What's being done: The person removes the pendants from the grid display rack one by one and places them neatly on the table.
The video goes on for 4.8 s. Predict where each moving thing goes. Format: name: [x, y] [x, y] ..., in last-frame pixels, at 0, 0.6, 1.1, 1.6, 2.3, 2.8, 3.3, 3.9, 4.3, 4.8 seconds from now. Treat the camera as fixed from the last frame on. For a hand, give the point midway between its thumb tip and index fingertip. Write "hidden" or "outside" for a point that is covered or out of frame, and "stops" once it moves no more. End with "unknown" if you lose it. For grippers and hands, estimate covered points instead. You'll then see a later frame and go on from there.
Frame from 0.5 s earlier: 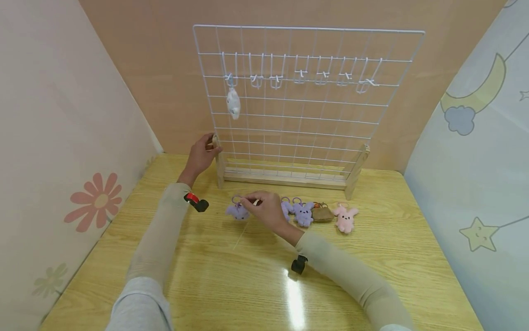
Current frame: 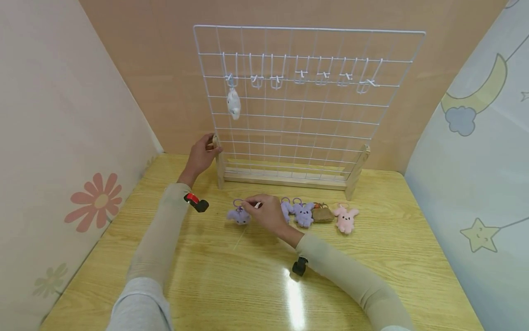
purple plush bunny keychain: [240, 216] [241, 211] [243, 208] stops
right hand: [244, 205] [246, 196] [247, 191] [250, 191] [251, 191] [250, 193] [253, 181] [253, 157] [251, 136] [248, 108]

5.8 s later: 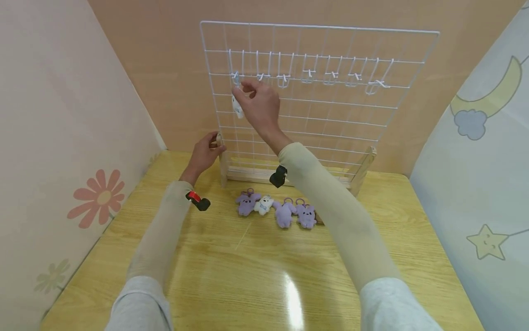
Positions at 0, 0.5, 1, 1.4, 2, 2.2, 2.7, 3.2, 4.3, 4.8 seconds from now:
white plush bear keychain: [238, 104] [237, 102] [236, 103] [235, 105] [236, 109] [237, 113] [237, 138] [239, 158] [238, 185] [233, 193]
right hand: [238, 83] [238, 81] [239, 81] [238, 81] [239, 87] [240, 93] [240, 120] [241, 144] [238, 173] [233, 182]

